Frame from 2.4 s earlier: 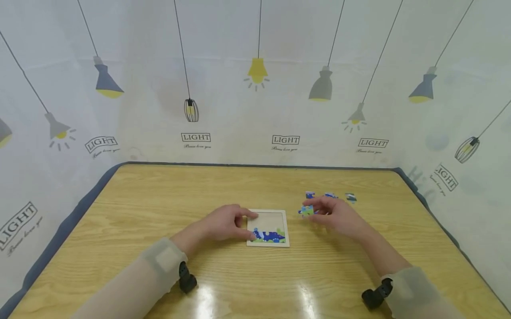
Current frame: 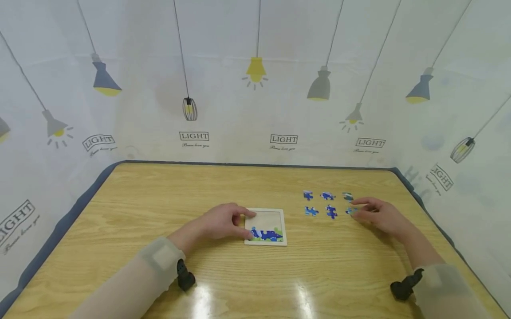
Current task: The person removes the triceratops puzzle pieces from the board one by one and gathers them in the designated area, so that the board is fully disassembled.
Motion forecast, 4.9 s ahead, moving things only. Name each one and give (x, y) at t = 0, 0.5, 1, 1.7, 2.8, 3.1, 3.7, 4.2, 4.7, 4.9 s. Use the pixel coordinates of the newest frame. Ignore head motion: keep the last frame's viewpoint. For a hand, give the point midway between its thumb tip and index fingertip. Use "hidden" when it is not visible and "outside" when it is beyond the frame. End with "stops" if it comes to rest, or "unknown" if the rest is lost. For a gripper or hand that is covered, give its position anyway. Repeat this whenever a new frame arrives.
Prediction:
green and blue corner puzzle piece: (255, 234) (255, 234) (255, 234) (255, 234) (254, 231) (269, 223) (315, 229) stops
right hand: (346, 205) (294, 212) (263, 223) (256, 230) (257, 223) (272, 217) (314, 224) stops

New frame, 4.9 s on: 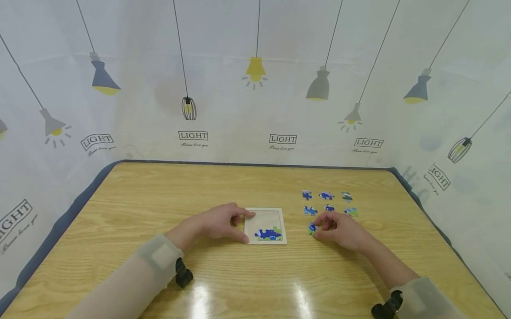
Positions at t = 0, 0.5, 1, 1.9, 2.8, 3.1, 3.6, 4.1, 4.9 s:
dark blue edge puzzle piece: (266, 234) (266, 234) (266, 234) (266, 234) (267, 234) (277, 225) (322, 220) (336, 229) (335, 230)
right hand: (311, 227) (297, 222) (268, 226) (268, 231) (271, 229) (280, 223) (319, 215) (335, 223) (334, 226)

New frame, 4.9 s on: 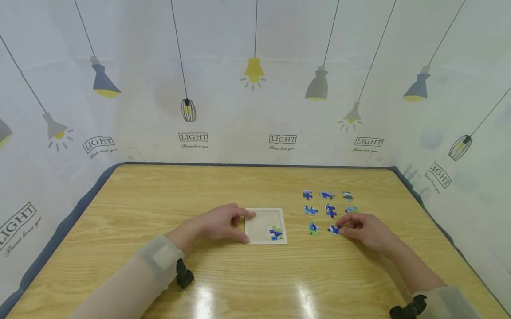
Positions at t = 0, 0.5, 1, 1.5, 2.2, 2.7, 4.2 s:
dark blue and lime corner puzzle piece: (276, 234) (276, 234) (276, 234) (276, 234) (277, 232) (286, 227) (361, 232)
right hand: (334, 225) (332, 220) (290, 229) (274, 228) (276, 228) (287, 219) (358, 223)

